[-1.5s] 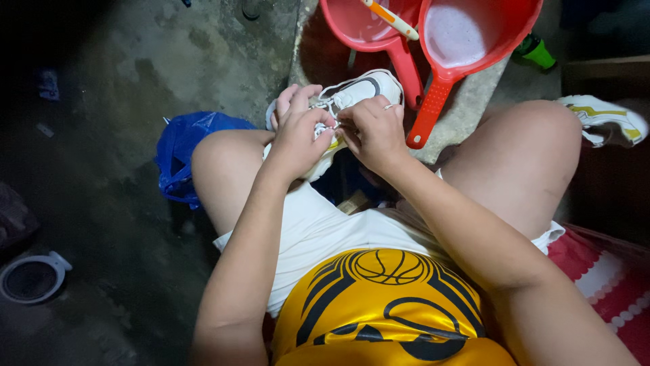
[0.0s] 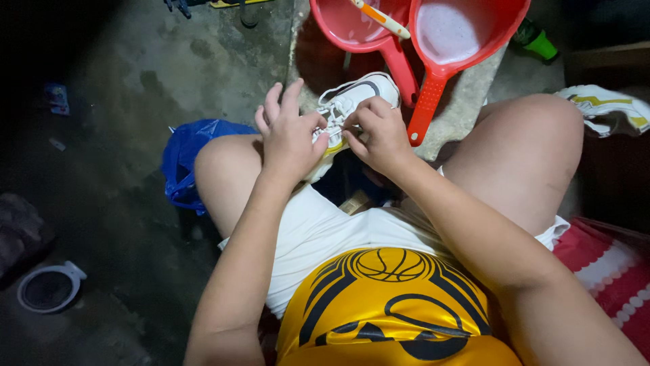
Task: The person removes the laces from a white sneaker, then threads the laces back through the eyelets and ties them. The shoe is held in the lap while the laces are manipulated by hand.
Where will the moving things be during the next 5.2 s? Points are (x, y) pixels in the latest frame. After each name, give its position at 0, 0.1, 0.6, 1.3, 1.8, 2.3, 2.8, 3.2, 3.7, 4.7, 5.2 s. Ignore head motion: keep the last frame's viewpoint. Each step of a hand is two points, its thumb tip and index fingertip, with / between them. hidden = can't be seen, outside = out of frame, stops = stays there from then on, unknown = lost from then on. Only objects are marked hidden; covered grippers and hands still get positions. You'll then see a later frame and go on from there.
white sneaker with yellow stripes: (335, 122) (336, 120) (338, 118) (332, 128) (330, 131) (330, 132) (333, 134) (315, 170) (344, 121) (344, 117) (340, 122)
white shoelace: (333, 116) (334, 114) (335, 113) (311, 134) (279, 150) (200, 172) (182, 181) (426, 87) (345, 118) (366, 105) (367, 106)
left hand: (328, 138)/(324, 129) (330, 136)/(325, 130) (330, 127)/(325, 129) (277, 150)/(271, 150) (214, 168)/(213, 166) (48, 205)/(56, 203) (8, 212)/(23, 196) (381, 119)/(373, 86) (324, 125)/(314, 70) (319, 128)/(309, 97) (323, 134)/(299, 93)
right hand: (346, 133)/(351, 124) (349, 130)/(350, 125) (346, 128)/(349, 118) (368, 123)/(370, 107) (361, 133)/(360, 116) (362, 129)/(364, 122) (359, 136)/(360, 112) (376, 138)/(371, 105) (345, 156)/(356, 150) (371, 124)/(385, 114) (382, 121)/(390, 114)

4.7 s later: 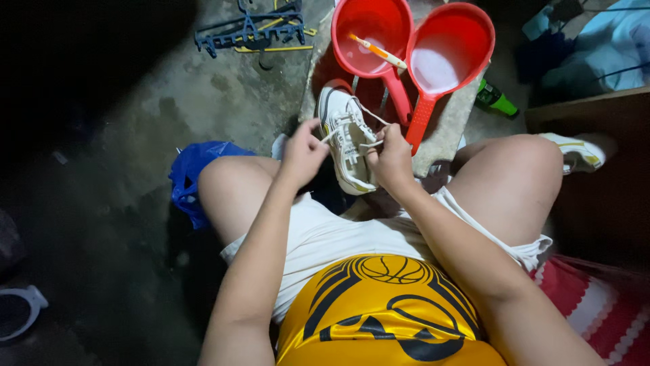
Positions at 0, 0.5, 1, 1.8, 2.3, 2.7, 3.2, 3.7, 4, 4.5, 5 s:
white sneaker with yellow stripes: (348, 139) (346, 141) (343, 144) (341, 140) (337, 145) (335, 144) (337, 147) stops
white shoelace: (368, 130) (370, 128) (437, 121) (378, 143) (338, 136) (334, 136) (332, 135) (332, 133) (331, 132) (332, 128) (331, 127)
left hand: (326, 148)/(318, 122) (330, 151)/(311, 117) (343, 157)/(321, 128) (332, 150)/(329, 138) (331, 150)/(326, 138) (328, 149)/(329, 142) (328, 148)/(328, 145) stops
right hand: (371, 146)/(383, 137) (382, 140)/(389, 135) (547, 111)/(523, 113) (423, 113)/(425, 111) (349, 135)/(346, 130) (347, 138)/(344, 130) (345, 137)/(341, 129) (341, 138)/(337, 130) (341, 136)/(336, 127) (338, 137)/(337, 131) (336, 140)/(336, 132)

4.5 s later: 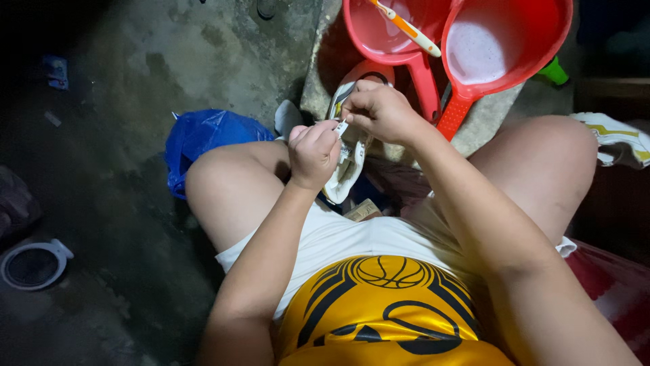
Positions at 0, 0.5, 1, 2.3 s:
white shoelace: (341, 110) (341, 109) (339, 119) (332, 130)
left hand: (337, 137)/(337, 135) (338, 136)/(335, 136) (342, 138)/(332, 134) (290, 144)/(289, 147)
right hand: (349, 121)/(348, 114) (346, 126)/(346, 116) (350, 128)/(350, 120) (360, 136)/(375, 104)

